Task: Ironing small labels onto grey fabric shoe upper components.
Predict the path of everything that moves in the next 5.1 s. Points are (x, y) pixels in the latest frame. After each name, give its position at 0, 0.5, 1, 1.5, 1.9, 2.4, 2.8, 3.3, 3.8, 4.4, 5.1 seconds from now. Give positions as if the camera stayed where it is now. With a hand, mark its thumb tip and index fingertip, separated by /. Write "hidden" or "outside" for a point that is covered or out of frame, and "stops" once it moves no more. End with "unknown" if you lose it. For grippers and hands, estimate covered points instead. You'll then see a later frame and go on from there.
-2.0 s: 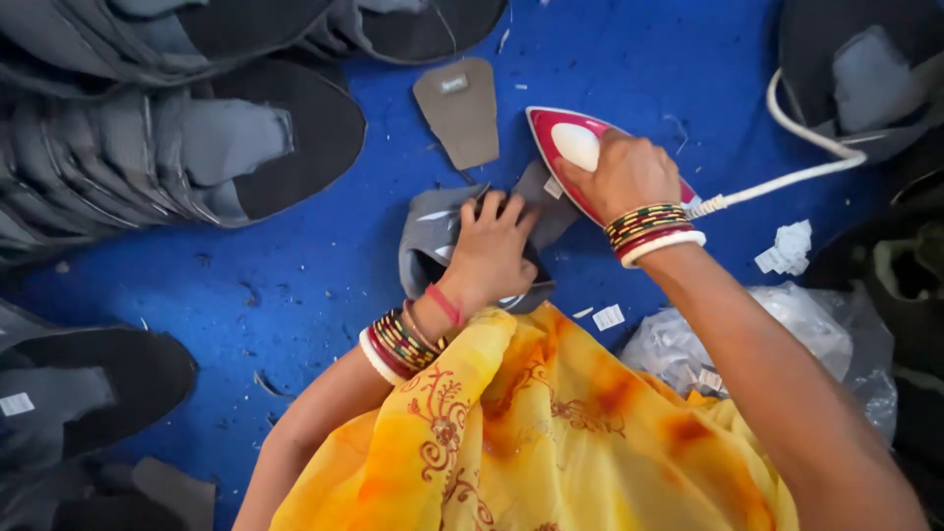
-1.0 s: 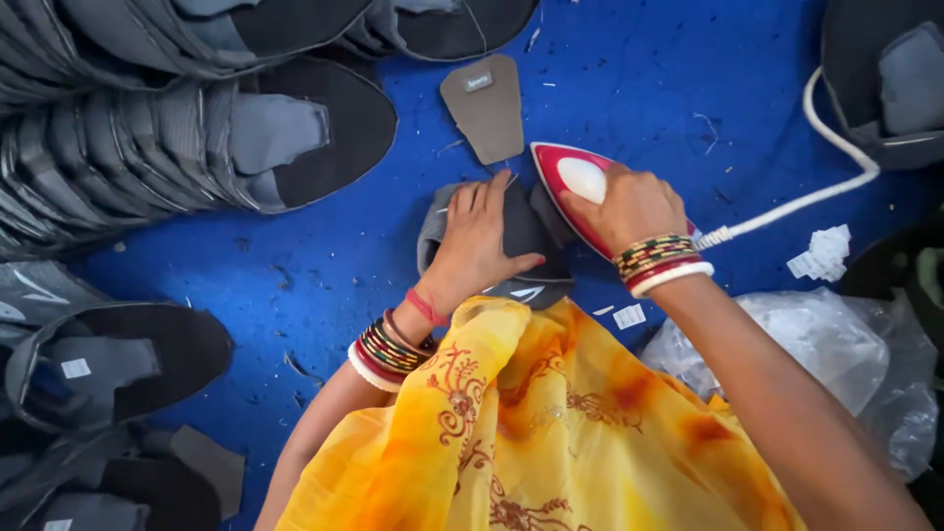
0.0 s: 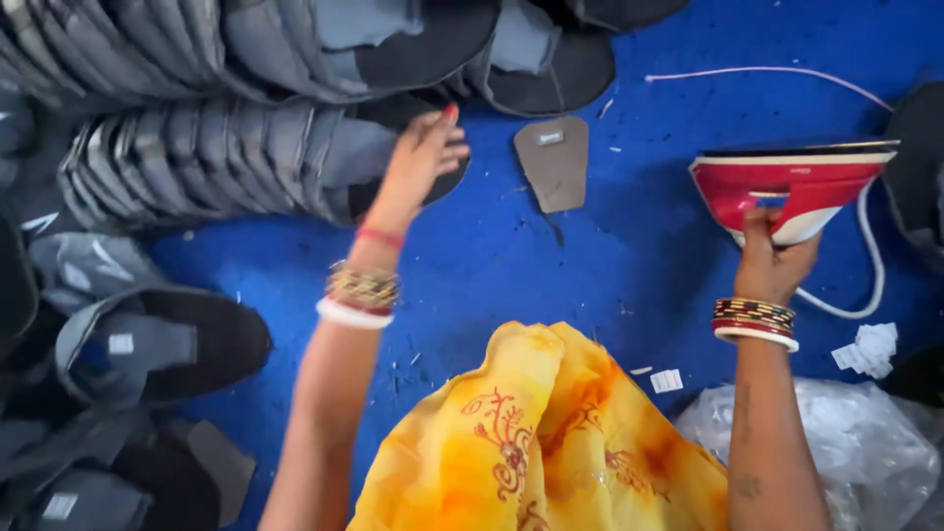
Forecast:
red and white electric iron: (789, 189) (777, 195) (777, 195) (777, 195) (777, 195) (777, 195) (777, 195) (777, 195) (712, 305) (653, 275) (651, 288)
grey fabric shoe upper: (395, 150) (380, 194) stops
grey fabric shoe upper: (391, 37) (395, 131) (534, 296) (598, 302) (603, 295) (584, 293) (561, 293) (551, 290) (539, 296) (543, 303) (546, 311)
small white label: hidden hidden hidden hidden (796, 479) (730, 366) (647, 256) (641, 257) (630, 265) hidden hidden
left hand: (430, 113)/(444, 117) (411, 202)/(397, 182) (471, 266)/(459, 222) (627, 339)/(639, 294) (632, 309)/(650, 272) (623, 307)/(638, 269) (616, 305)/(637, 259) (610, 306)/(631, 257) (603, 312)/(622, 266) (599, 322)/(600, 283) (599, 326)/(568, 238)
right hand: (751, 207)/(777, 200) (745, 254)/(814, 235) (547, 283)/(563, 244) (675, 261)/(692, 239) (799, 478)/(803, 474) (739, 374)/(737, 369) (647, 258)/(660, 255) (705, 242)/(763, 242) (692, 288)/(743, 295) (631, 256)/(677, 258) (625, 272)/(667, 271)

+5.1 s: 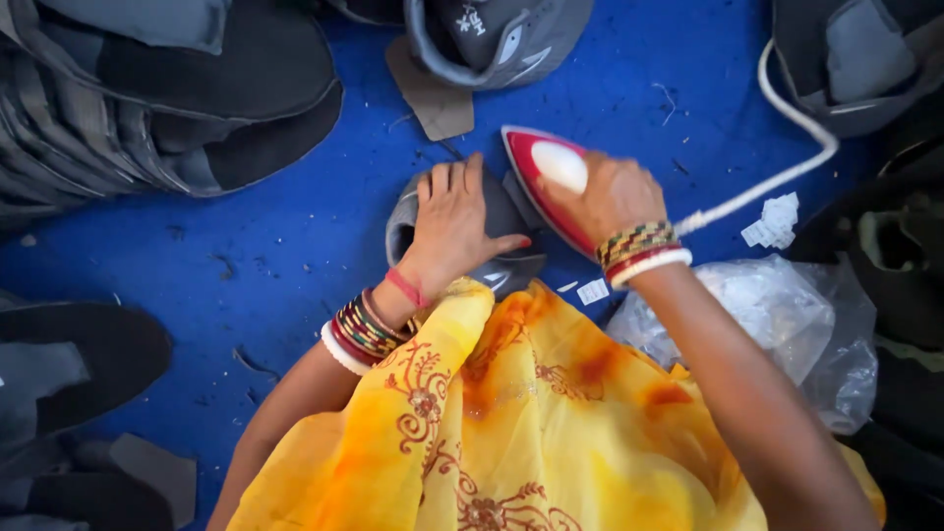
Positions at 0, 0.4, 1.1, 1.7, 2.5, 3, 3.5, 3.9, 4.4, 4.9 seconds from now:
red and white electric iron: (572, 192) (634, 105) (733, 107) (735, 96) (735, 96) (735, 96) (735, 96) (735, 96) (714, 75) (628, 130)
grey fabric shoe upper: (462, 233) (460, 213) hidden hidden hidden hidden hidden hidden hidden hidden
grey fabric shoe upper: (499, 35) (499, 35) outside (444, 81) (533, 209) (515, 205) (492, 203) (492, 202) (497, 213) (489, 210)
small white label: (593, 292) (593, 292) (593, 292) (593, 292) (593, 292) (601, 273) (571, 147) (574, 140) (573, 155) (569, 148)
left hand: (524, 240)/(476, 149) (506, 212)/(463, 138) (490, 60)/(480, 4) (405, 145)/(420, 164) (514, 217)/(549, 176) (510, 211)/(540, 180) (517, 212)/(554, 166) (527, 193)/(564, 140) (527, 199)/(564, 151) (535, 210)/(558, 163)
right hand: (542, 177)/(585, 169) (656, 79)/(678, 86) (802, 140)/(777, 108) (494, 187)/(520, 149) (618, 196)/(609, 165) (603, 274)/(617, 273) (576, 144)/(578, 138) (576, 140)/(587, 136) (711, 91)/(753, 65) (579, 125)/(636, 116)

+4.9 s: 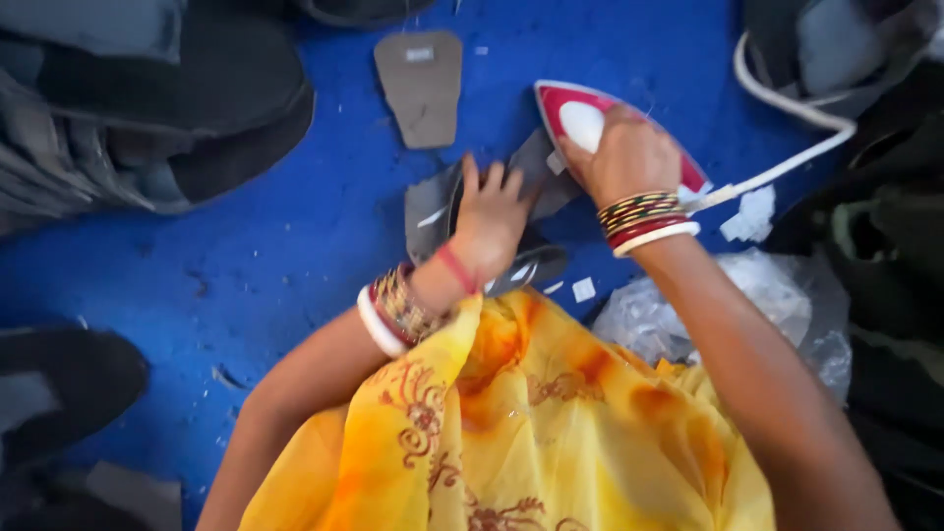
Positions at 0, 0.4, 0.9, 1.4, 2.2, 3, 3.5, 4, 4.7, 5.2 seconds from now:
red and white electric iron: (612, 145) (582, 170) (581, 190) (579, 189) (713, 101) stops
grey fabric shoe upper: (479, 224) (488, 223) (512, 237) (503, 237) (119, 11) hidden hidden hidden hidden hidden
grey fabric shoe upper: hidden hidden hidden hidden outside (408, 201) (493, 238) (505, 229) (476, 202) (472, 202)
small white label: hidden hidden hidden hidden hidden hidden hidden (761, 245) (578, 185) (569, 181)
left hand: (524, 224)/(545, 177) (513, 234)/(528, 206) (533, 261)/(504, 180) (527, 268)/(486, 156) (226, 88)/(258, 59) (332, 165)/(301, 105) (531, 245)/(532, 175) (552, 234)/(567, 130) (527, 230)/(536, 171) (525, 229)/(538, 170)
right hand: (565, 140)/(620, 132) (543, 150)/(595, 144) (544, 166)/(588, 158) (535, 175)/(581, 164) (779, 124)/(737, 94) (490, 194)/(498, 159) (570, 191)/(579, 182) (753, 250)/(768, 236) (588, 177)/(579, 170) (580, 172)/(569, 165)

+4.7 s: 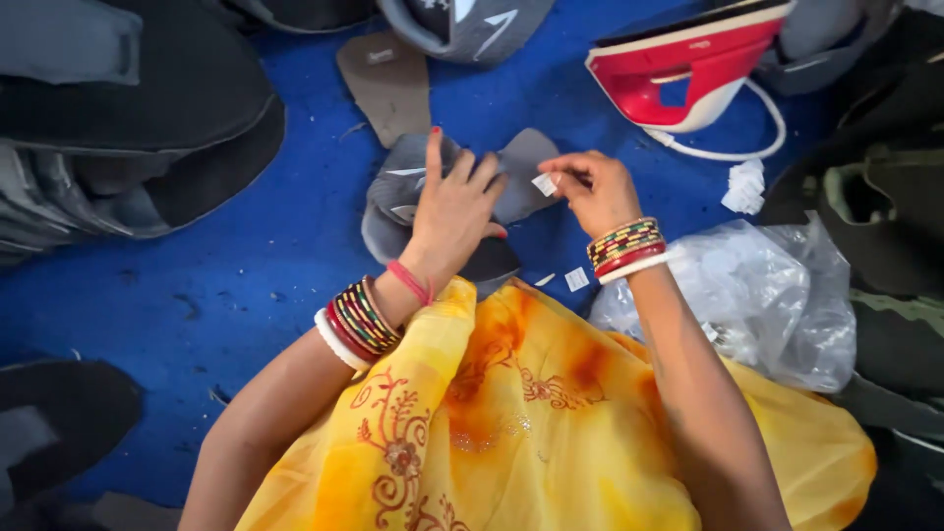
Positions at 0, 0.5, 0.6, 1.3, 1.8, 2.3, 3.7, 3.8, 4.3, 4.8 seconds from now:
red and white electric iron: (683, 69) (683, 69) (683, 69) (683, 69) (638, 100) (578, 154) (679, 30) (710, 52) (702, 106) (695, 102)
grey fabric shoe upper: (440, 214) (435, 214) (433, 212) (428, 210) (436, 215) (439, 224) (99, 188) hidden hidden hidden
grey fabric shoe upper: (465, 22) (465, 22) (465, 22) (465, 22) (465, 22) (465, 22) (465, 22) (465, 22) outside (368, 59)
small white label: (544, 184) (535, 181) (539, 175) (530, 162) (532, 173) (537, 178) hidden hidden hidden hidden
left hand: (498, 236)/(499, 174) (495, 235)/(502, 173) (495, 232)/(508, 172) (493, 209)/(518, 170) (489, 206)/(523, 175) (486, 254)/(489, 206) (159, 230)/(66, 204) (89, 218)/outside (536, 90)/outside (292, 123)/(320, 102)
right hand: (555, 174)/(545, 167) (547, 169)/(534, 162) (550, 166)/(530, 163) (576, 149)/(588, 142) (636, 94)/(650, 86) (546, 139)/(591, 139) (734, 12)/(696, 25) (779, 71)/(734, 34) (772, 144)/(752, 102) (590, 232)/(603, 215)

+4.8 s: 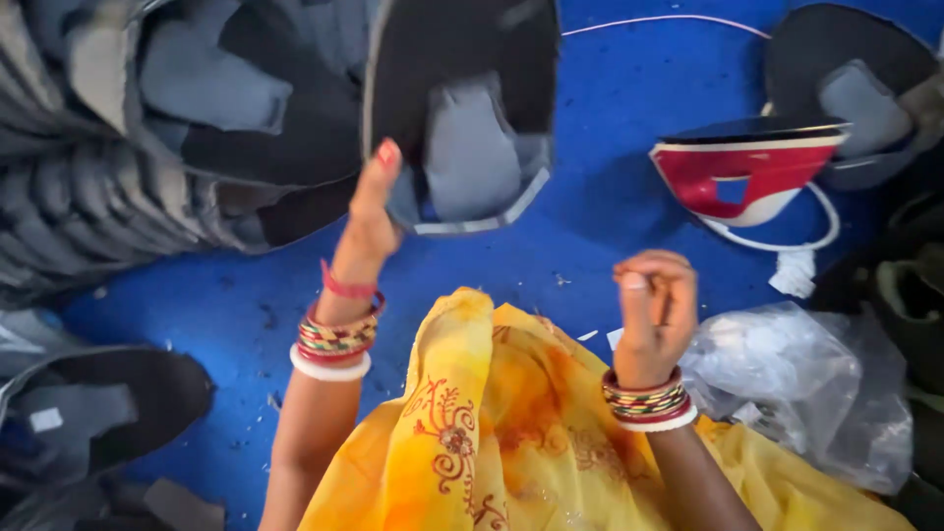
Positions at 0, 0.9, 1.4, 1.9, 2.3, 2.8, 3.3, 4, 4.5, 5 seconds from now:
red and white electric iron: (745, 173) (745, 173) (745, 173) (745, 173) (745, 173) (645, 178) (599, 171) (580, 213) (606, 148) (698, 128)
grey fabric shoe upper: (460, 111) (529, 256) (519, 259) (503, 271) (495, 272) (491, 276) (491, 266) (496, 273) (504, 275) hidden
small white label: (615, 338) (615, 338) (623, 322) (576, 202) (569, 206) (561, 213) (569, 209) (569, 209) (569, 209) hidden
left hand: (390, 154)/(415, 140) (531, 267)/(566, 230) (537, 265)/(558, 229) (535, 274)/(563, 213) (544, 271)/(560, 210) (538, 274)/(555, 211) (534, 278)/(528, 252) (533, 282)/(531, 247) (537, 302)/(539, 244) (258, 166)/(233, 145)
right hand: (640, 277)/(654, 265) (651, 294)/(647, 277) (633, 319)/(633, 313) (585, 193)/(588, 185) (638, 239)/(667, 237) (627, 174)/(672, 169) (572, 157)/(619, 151) (548, 198)/(584, 185) (585, 131)/(633, 122) (662, 166)/(685, 149)

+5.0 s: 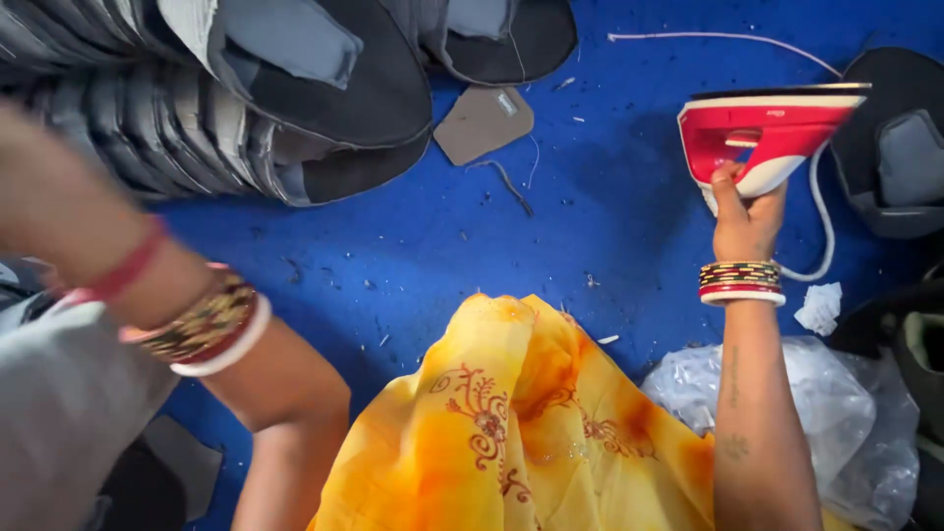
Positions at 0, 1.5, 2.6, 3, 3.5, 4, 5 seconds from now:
red and white electric iron: (764, 140) (762, 155) (762, 155) (762, 155) (762, 155) (755, 144) (601, 225)
grey fabric shoe upper: hidden (554, 256) (519, 255) (514, 258) (512, 259) (513, 259) (506, 270)
small white label: hidden hidden (691, 265) (598, 231) (591, 219) (595, 222) hidden
left hand: (329, 112)/(306, 88) (584, 275)/(620, 239) (565, 249)/(582, 219) (559, 253)/(580, 219) (557, 256)/(584, 222) (554, 258)/(587, 219) (553, 286)/(554, 223)
right hand: (721, 174)/(747, 160) (657, 228)/(660, 208) (720, 264)/(706, 254) (602, 226)/(601, 216) (602, 217)/(604, 206) (750, 164)/(775, 147) (566, 213)/(609, 210)

